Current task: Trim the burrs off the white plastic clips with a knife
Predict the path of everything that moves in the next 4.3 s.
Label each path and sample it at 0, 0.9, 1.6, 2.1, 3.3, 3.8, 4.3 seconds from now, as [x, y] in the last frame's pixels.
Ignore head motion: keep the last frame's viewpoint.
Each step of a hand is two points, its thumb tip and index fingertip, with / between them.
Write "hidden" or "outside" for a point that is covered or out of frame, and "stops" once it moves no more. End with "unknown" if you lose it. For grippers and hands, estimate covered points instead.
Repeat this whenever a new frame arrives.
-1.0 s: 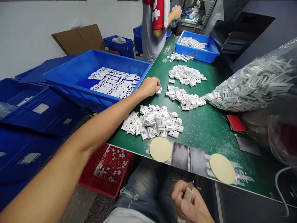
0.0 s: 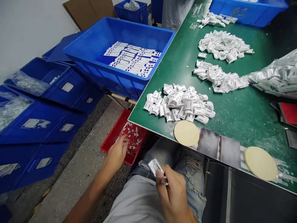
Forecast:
small trimming knife: [166, 181] [200, 179] [202, 178] [203, 188] [197, 179] [198, 183] [222, 199]
white plastic clip: [155, 167] [193, 163] [199, 162] [198, 162] [196, 166] [199, 168] [203, 172]
left hand: [128, 142]/[131, 141] [194, 162]/[193, 157] [196, 164]/[197, 158] [196, 162]/[196, 158] [195, 158]/[194, 171] [196, 160]/[195, 172] [191, 160]/[191, 171]
right hand: [158, 175]/[158, 185] [185, 188]/[204, 184] [190, 183]/[212, 188] [191, 191]/[208, 195] [186, 184]/[201, 186] [189, 186]/[203, 191] [218, 203]/[210, 208]

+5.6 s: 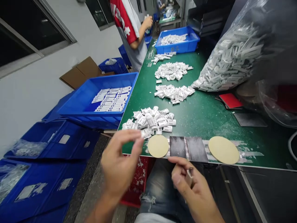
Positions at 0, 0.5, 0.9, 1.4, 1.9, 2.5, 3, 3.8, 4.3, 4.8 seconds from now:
small trimming knife: [189, 178] [179, 185] [182, 183] [186, 180] [143, 198] [160, 183] [169, 182] [170, 182] [172, 186] [180, 187]
white plastic clip: hidden [155, 92] [144, 97] [172, 165] [137, 184] [147, 174] [156, 175] [160, 176] stops
left hand: [143, 141]/[144, 138] [159, 93]/[158, 88] [149, 101]/[148, 93] [168, 170]/[171, 156] [136, 182]/[134, 197] [130, 174]/[132, 166] [157, 168]/[159, 165] [162, 168]/[162, 168] [163, 168]/[162, 168] [158, 166]/[160, 168]
right hand: [173, 179]/[168, 161] [175, 192]/[162, 181] unknown

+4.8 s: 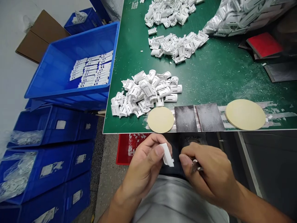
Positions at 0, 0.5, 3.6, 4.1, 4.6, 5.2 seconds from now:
small trimming knife: [195, 165] [180, 157] hidden hidden [196, 161] [189, 156]
white plastic clip: hidden hidden hidden hidden [161, 151] [171, 157]
right hand: [180, 160]/[181, 164] [169, 174]/[187, 160] unknown

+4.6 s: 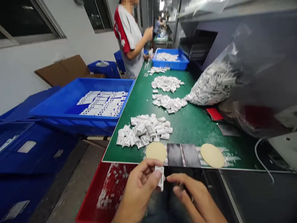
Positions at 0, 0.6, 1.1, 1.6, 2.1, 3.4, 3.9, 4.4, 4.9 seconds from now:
small trimming knife: [182, 186] [177, 182] [176, 184] [185, 185] [177, 185] [182, 196] [183, 183] [187, 192] [192, 202]
white plastic clip: [160, 177] [166, 181] [167, 178] [169, 174] [169, 176] [164, 167] hidden hidden hidden
white plastic clip: hidden hidden hidden hidden hidden hidden hidden [156, 98] [174, 182]
left hand: [162, 169]/[163, 167] [169, 171]/[168, 169] [168, 169]/[167, 169] [171, 171]/[171, 166] [168, 163]/[171, 167] [163, 157]/[165, 159] [160, 112]/[158, 113] [159, 101]/[159, 99] [170, 183]/[177, 169]
right hand: [177, 190]/[170, 182] [167, 197]/[181, 187] [171, 194]/[183, 193] [172, 185]/[178, 199] [172, 197]/[177, 187] [178, 199]/[180, 201] [187, 187]/[180, 202] unknown

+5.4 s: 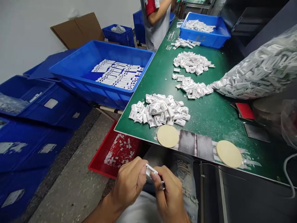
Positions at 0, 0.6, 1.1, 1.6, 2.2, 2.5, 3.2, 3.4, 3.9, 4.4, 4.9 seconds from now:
small trimming knife: [162, 185] [182, 173] [185, 176] [184, 170] [185, 172] [186, 171] [194, 187] [200, 175] [187, 180] [184, 175] [184, 175]
white plastic clip: [151, 170] [167, 163] [171, 163] [176, 166] [177, 165] [177, 166] [176, 165] [181, 168] [175, 168] [177, 168] [178, 167]
left hand: [145, 168]/[149, 175] [146, 159]/[147, 147] [175, 154]/[174, 154] [179, 157]/[178, 157] [180, 156]/[179, 157] [180, 156]/[178, 157] [180, 158]/[178, 157] [182, 161]/[182, 158] [177, 155]/[177, 159] [179, 156]/[180, 160] [179, 155]/[181, 159]
right hand: [155, 177]/[149, 177] [170, 164]/[164, 171] [180, 178]/[180, 175] [173, 178]/[186, 175] [175, 178]/[188, 180] [176, 179]/[188, 181] [178, 187]/[186, 187] [182, 170]/[180, 178] [173, 186]/[183, 176] [173, 176]/[187, 180] [173, 178]/[190, 182]

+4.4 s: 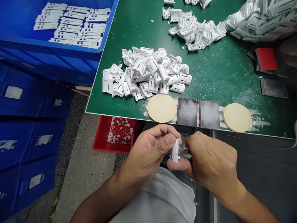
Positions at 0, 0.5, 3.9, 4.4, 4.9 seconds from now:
small trimming knife: [185, 152] [185, 152] [179, 168] [184, 155] [183, 150]
white plastic clip: hidden hidden [161, 149] [174, 146] [173, 145]
left hand: [178, 133]/[179, 138] [178, 131]/[180, 136] [162, 140]/[160, 133] [182, 140]/[174, 133] [181, 138]/[172, 133]
right hand: [170, 157]/[189, 155] [170, 161]/[192, 158] [164, 162]/[160, 152] [175, 170]/[186, 156] [177, 162]/[188, 154]

